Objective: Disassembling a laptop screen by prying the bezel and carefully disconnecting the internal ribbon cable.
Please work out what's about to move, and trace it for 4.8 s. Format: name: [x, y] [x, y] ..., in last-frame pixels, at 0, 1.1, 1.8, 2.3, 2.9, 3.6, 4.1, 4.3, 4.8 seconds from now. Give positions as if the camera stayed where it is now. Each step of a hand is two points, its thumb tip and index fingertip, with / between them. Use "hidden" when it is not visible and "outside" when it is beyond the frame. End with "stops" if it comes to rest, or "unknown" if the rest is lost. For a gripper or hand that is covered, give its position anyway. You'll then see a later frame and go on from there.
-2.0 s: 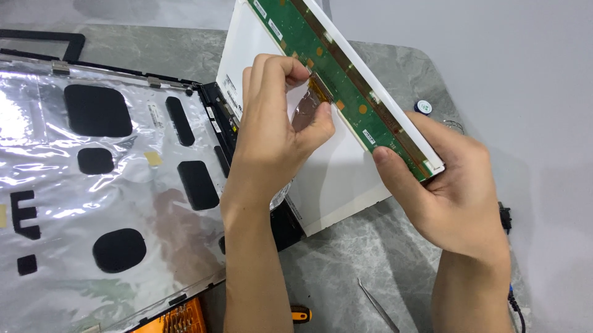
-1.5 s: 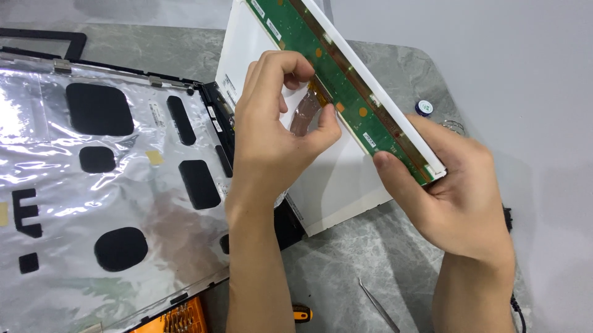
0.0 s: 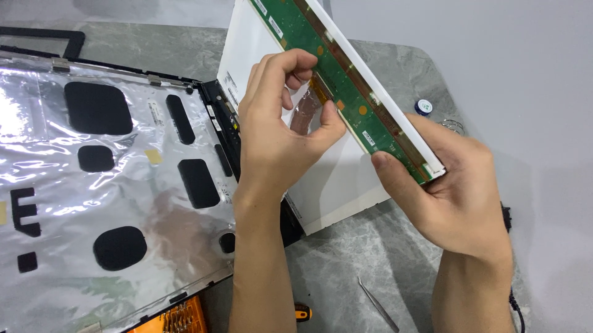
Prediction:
left hand: [328, 110]/[317, 67] [337, 107]/[334, 87] [334, 98]/[339, 96] [333, 104]/[335, 93] [336, 103]/[322, 112] [338, 107]/[312, 123] [338, 104]/[312, 127] [338, 103]/[313, 129] [337, 103]/[312, 133]
right hand: [379, 153]/[373, 150] [387, 142]/[388, 155] [387, 139]/[401, 164] [384, 144]/[411, 173] [382, 147]/[410, 177] [383, 144]/[402, 171] [383, 143]/[402, 171] [384, 144]/[400, 169] [383, 144]/[398, 167]

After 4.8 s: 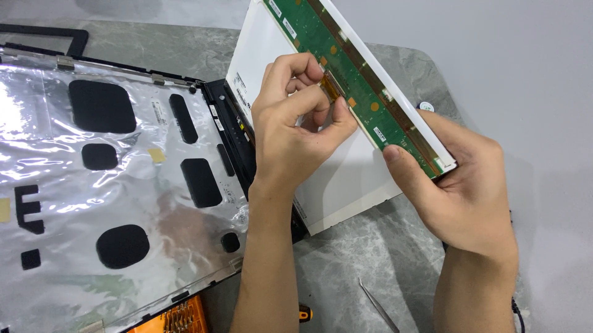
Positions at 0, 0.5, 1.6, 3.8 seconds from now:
white LCD panel with green circuit board: [355, 139] [344, 141] [347, 145] [351, 160]
foil-wrapped ribbon cable: [310, 122] [304, 124] [308, 119] [328, 170]
left hand: [341, 103]/[317, 132] [330, 103]/[310, 134] [331, 110]/[331, 94] unknown
right hand: [388, 144]/[402, 167] [386, 146]/[404, 171] [385, 150]/[405, 176] [419, 159]/[430, 189]

